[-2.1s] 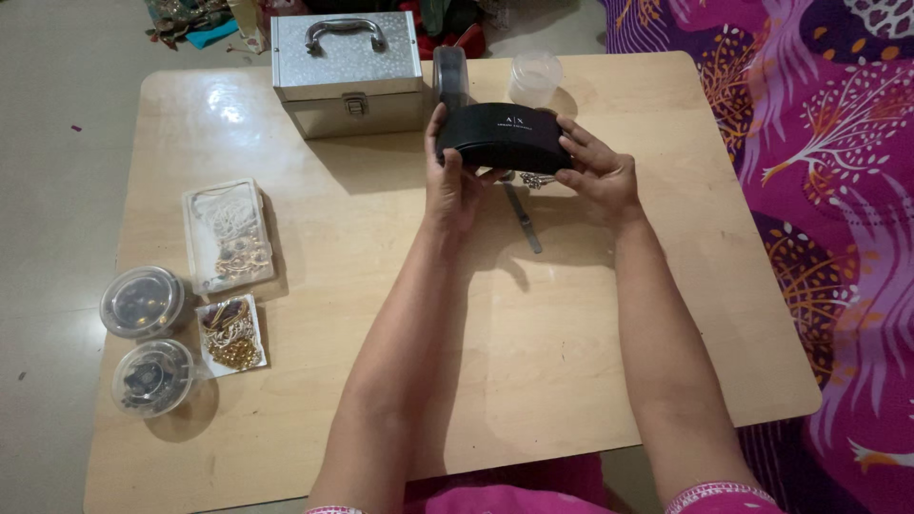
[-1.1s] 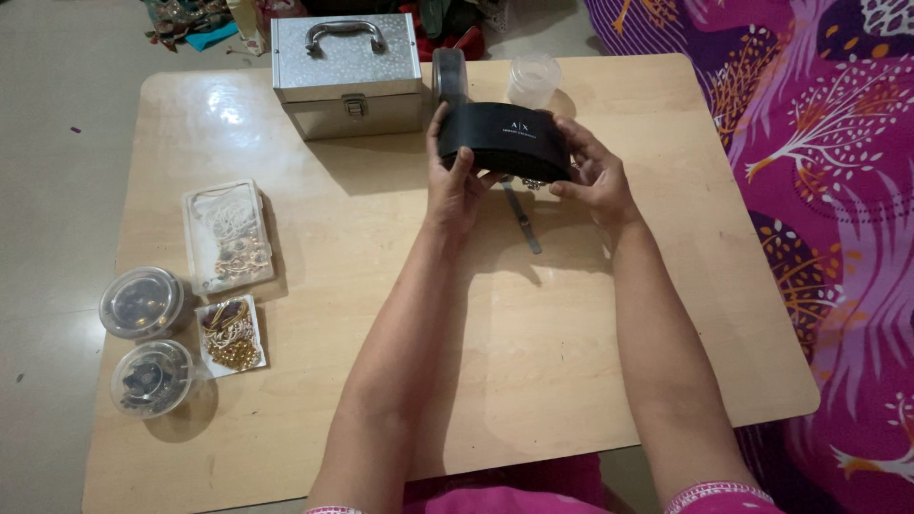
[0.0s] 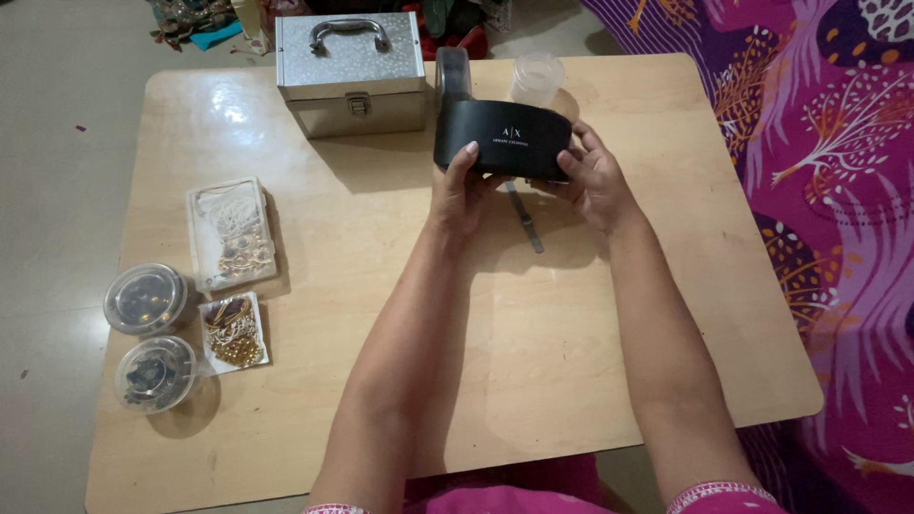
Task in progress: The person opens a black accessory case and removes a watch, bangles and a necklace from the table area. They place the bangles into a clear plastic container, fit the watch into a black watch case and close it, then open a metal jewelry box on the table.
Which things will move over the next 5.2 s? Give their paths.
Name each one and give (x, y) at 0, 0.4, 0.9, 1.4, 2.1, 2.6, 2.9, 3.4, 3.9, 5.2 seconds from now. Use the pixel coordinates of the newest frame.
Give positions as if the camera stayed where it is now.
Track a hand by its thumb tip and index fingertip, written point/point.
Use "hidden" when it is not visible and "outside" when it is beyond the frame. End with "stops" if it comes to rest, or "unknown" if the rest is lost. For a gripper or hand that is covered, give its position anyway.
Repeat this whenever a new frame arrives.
black A|X glasses case: (503, 138) (502, 140) (494, 140) (476, 143) (556, 133) (665, 137) (673, 147) stops
left hand: (471, 145)/(481, 129) (471, 143)/(478, 126) (461, 142)/(476, 129) (429, 137)/(453, 127) (433, 135)/(468, 117) (447, 134)/(476, 120) (445, 132)/(473, 119) (448, 133)/(473, 119) (441, 133)/(468, 120) (427, 136)/(451, 122)
right hand: (560, 151)/(563, 117) (555, 153)/(559, 122) (523, 192)/(555, 107) (518, 198)/(520, 139) (578, 187)/(604, 139) (652, 174)/(695, 146) (657, 175)/(701, 152) (651, 180)/(718, 151) (645, 183)/(742, 152) (645, 182)/(743, 150)

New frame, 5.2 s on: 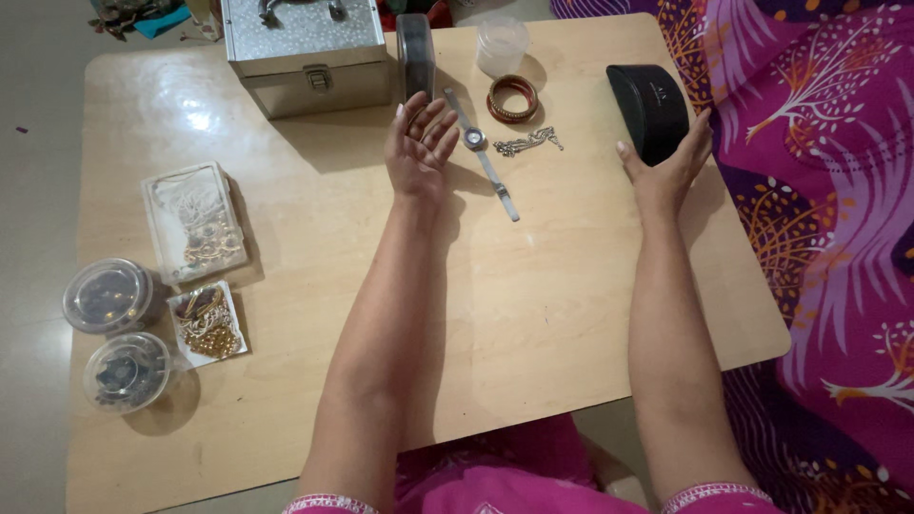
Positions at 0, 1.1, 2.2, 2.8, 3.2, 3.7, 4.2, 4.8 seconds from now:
small clear plastic tub: (501, 50) (501, 50) (499, 52) (497, 36) (475, 98) (469, 131) (471, 138) (468, 141)
clear round plastic lid: (503, 36) (503, 36) (504, 39) (505, 24) (489, 86) (478, 121) (479, 127) (475, 130)
left hand: (398, 110)/(422, 95) (401, 111)/(422, 99) (409, 113)/(427, 102) (410, 112)/(427, 101) (421, 106)/(442, 91) (447, 116)/(465, 90) (456, 126)/(472, 92) (455, 127)/(470, 93)
right hand: (619, 148)/(713, 109) (589, 120)/(624, 87) (494, 70)/(512, 45) (502, 60)/(519, 32) (497, 129)/(512, 94) (483, 161)/(496, 122) (484, 167)/(493, 131) (483, 168)/(490, 134)

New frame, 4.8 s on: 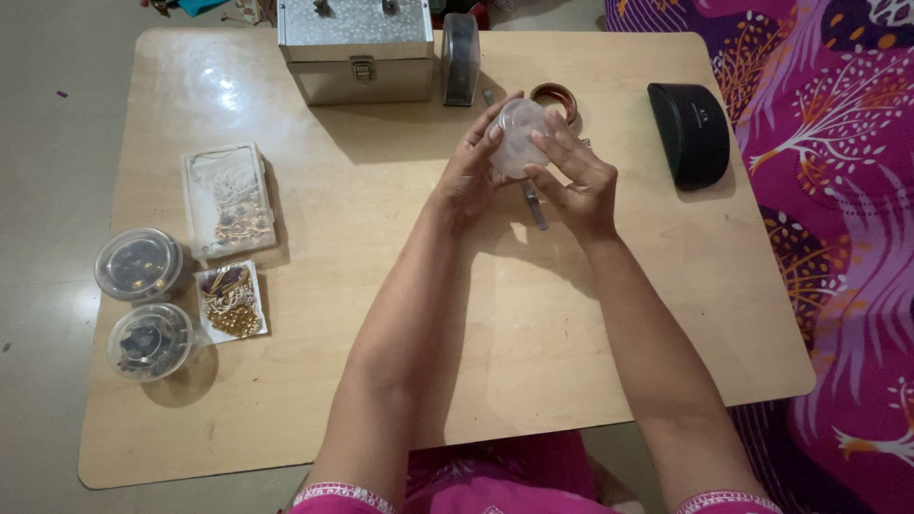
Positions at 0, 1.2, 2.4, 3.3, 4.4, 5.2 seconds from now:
small clear plastic tub: (518, 141) (519, 142) (525, 134) (491, 114) stops
clear round plastic lid: (523, 131) (548, 117) (540, 135) (500, 109) stops
left hand: (500, 127)/(515, 95) (502, 126)/(519, 95) (498, 123)/(520, 96) (463, 105)/(483, 88) stops
right hand: (523, 170)/(533, 137) (562, 147)/(566, 118) (577, 123)/(550, 140) (580, 136)/(584, 119) (551, 134)/(557, 125) (554, 131)/(565, 118)

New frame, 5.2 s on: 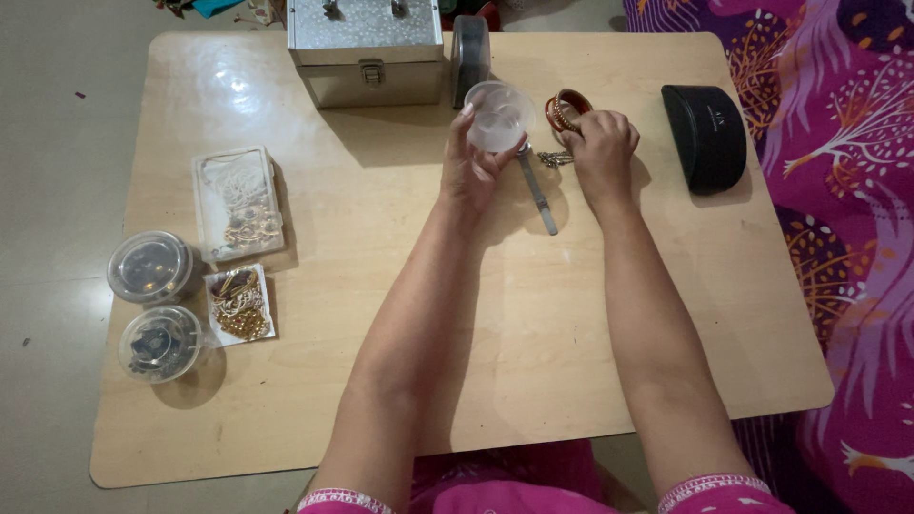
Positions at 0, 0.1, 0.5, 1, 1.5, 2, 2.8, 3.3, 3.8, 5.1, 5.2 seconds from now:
small clear plastic tub: (496, 120) (495, 120) (496, 118) (499, 120) (512, 131) (515, 129) (515, 133) (512, 132) (512, 131) (511, 124) (510, 122)
clear round plastic lid: (504, 114) (504, 114) (505, 114) (508, 115) (514, 118) stops
red and gold bangles: (568, 111) (571, 110) (572, 98) (559, 70) (525, 99) (518, 113) (515, 123) (514, 125) (512, 127) (513, 119) (512, 118)
left hand: (468, 111)/(487, 93) (469, 109)/(487, 95) (469, 108)/(487, 91) (474, 110)/(492, 95) (487, 112)/(513, 99) (488, 115)/(511, 104) (488, 114)/(517, 107) (487, 114)/(513, 108) (485, 114)/(516, 112) (479, 111)/(507, 102) (480, 110)/(505, 102)
right hand: (562, 137)/(574, 123) (565, 136)/(574, 127) (575, 119)/(584, 117) (564, 97)/(574, 90) (537, 118)/(547, 106) (529, 137)/(535, 124) (527, 143)/(531, 127) (525, 144)/(524, 132) (530, 145)/(520, 135) (580, 143)/(578, 133) (586, 147)/(581, 139)

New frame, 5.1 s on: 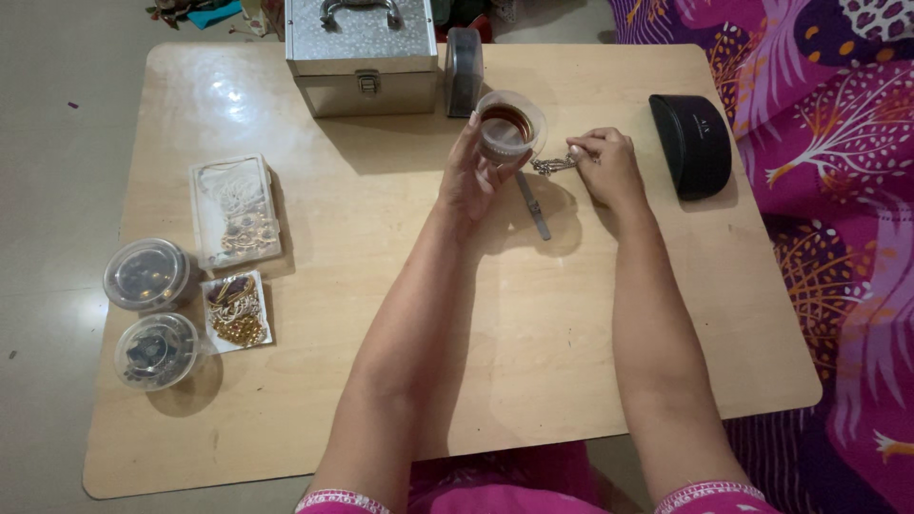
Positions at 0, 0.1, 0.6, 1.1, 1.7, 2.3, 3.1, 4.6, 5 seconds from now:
silver chain jewelry: (556, 164) (556, 163) (548, 165) (542, 166) (544, 170) (544, 167) (545, 110) (517, 141) (498, 129)
left hand: (473, 118)/(500, 110) (473, 118)/(498, 110) (470, 117)/(494, 106) (469, 116)/(493, 107) (470, 118)/(497, 110) (473, 118)/(495, 110) (481, 123)/(511, 115) (489, 128)/(511, 114) (461, 122)/(489, 109)
right hand: (572, 150)/(570, 140) (578, 153)/(573, 145) (552, 177)/(555, 148) (549, 170)/(546, 159) (555, 179)/(552, 166) (549, 172)/(555, 166) (558, 111)/(561, 98) (533, 100)/(527, 86) (559, 86)/(552, 83)

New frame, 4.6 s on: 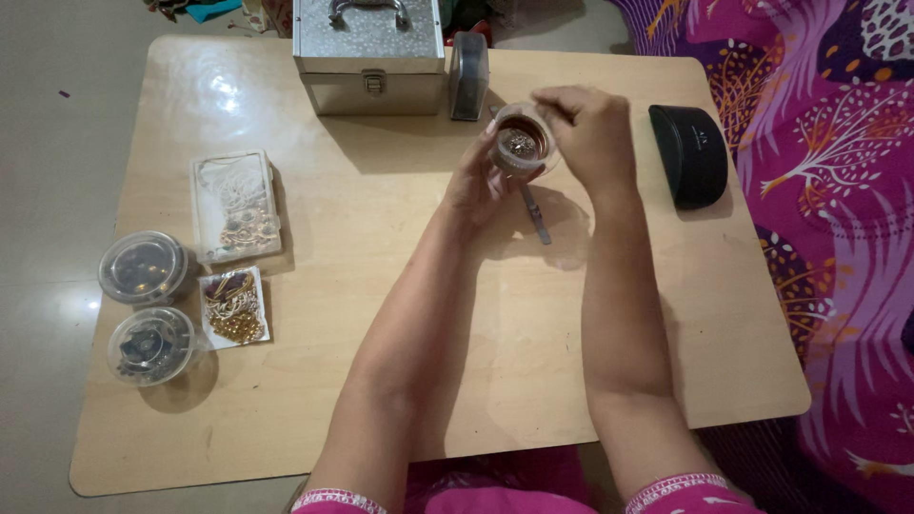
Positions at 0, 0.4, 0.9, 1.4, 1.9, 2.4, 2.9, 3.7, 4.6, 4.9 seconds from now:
small clear plastic tub: (521, 144) (502, 128) stops
clear round plastic lid: (528, 138) (511, 123) (506, 120) (519, 118) (514, 108) (507, 114) (510, 112) (502, 116) stops
red and gold bangles: (521, 138) (502, 125) (496, 121) (501, 122) (499, 125) (497, 128) (499, 128) hidden hidden hidden
silver chain jewelry: (521, 144) (502, 132) (496, 130) (499, 131) (498, 131) (497, 135) (498, 135) hidden hidden hidden
left hand: (494, 130)/(515, 117) (466, 123)/(494, 111) (462, 118)/(496, 109) (468, 122)/(488, 103) (473, 120)/(490, 99) (474, 121)/(483, 94) (472, 121)/(481, 94) (475, 122)/(480, 94) (466, 120)/(491, 106) (459, 120)/(495, 109)
right hand: (540, 104)/(535, 90) (566, 91)/(558, 88) (545, 121)/(523, 117) (551, 123)/(542, 109) (531, 132)/(534, 106) (522, 142)/(519, 118) (524, 140)/(521, 118) (518, 146)/(514, 123) (499, 164)/(512, 133) (500, 166)/(510, 131)

